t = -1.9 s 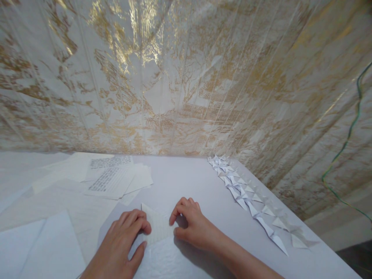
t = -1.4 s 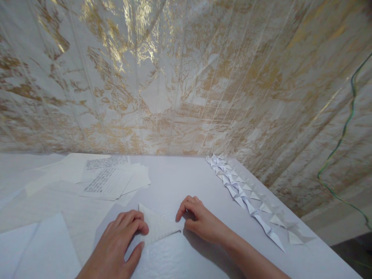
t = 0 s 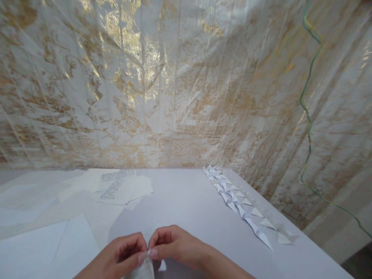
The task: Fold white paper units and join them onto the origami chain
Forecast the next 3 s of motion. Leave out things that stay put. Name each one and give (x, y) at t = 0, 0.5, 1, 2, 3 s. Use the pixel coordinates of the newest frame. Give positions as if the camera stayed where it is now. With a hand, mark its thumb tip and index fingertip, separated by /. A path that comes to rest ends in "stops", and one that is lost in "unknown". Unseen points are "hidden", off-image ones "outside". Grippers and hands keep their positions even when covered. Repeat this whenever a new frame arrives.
lined paper square with handwriting: (144, 269) (139, 274) (139, 271) (139, 268) (137, 256)
left hand: (151, 251)/(140, 262) (151, 250)/(140, 262) (149, 241)/(139, 255) (149, 237)/(138, 250) (143, 228)/(137, 243)
right hand: (149, 260)/(152, 254) (143, 262)/(151, 253) (143, 255)/(151, 249) (146, 250)/(152, 250) (149, 248)/(152, 251)

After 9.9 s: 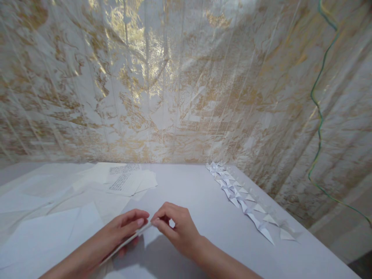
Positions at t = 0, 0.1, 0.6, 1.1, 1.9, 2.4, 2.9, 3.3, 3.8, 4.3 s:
lined paper square with handwriting: (131, 239) (134, 250) (138, 256) (142, 258) (142, 260) (142, 265) (141, 242) (145, 238) (150, 222) (158, 215)
lined paper square with handwriting: hidden hidden hidden hidden hidden hidden hidden hidden (141, 240) (121, 230)
left hand: (148, 216)/(150, 218) (149, 216)/(150, 221) (152, 221)/(145, 232) (150, 229)/(147, 236) (151, 226)/(145, 238) (152, 230)/(142, 244) (141, 209)/(140, 216) (144, 206)/(148, 208) (149, 213)/(156, 218) (128, 208)/(123, 224)
right hand: (150, 224)/(150, 228) (150, 220)/(153, 225) (151, 221)/(151, 220) (149, 224)/(151, 223) (151, 226)/(150, 227) (156, 228)/(153, 229) (116, 200)/(115, 176) (150, 232)/(141, 209) (156, 207)/(158, 200) (168, 201)/(172, 206)

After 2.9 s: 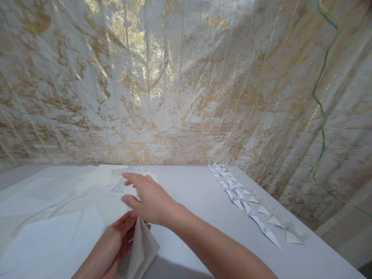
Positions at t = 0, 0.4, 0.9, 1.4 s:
lined paper square with handwriting: (142, 246) (147, 242) (152, 225) (159, 218)
lined paper square with handwriting: hidden hidden (142, 244) (122, 233)
left hand: (143, 212)/(142, 219) (145, 209)/(150, 210) (151, 216)/(158, 221) (129, 211)/(124, 228)
right hand: (118, 203)/(117, 179) (152, 235)/(143, 212) (157, 210)/(159, 203) (170, 204)/(174, 208)

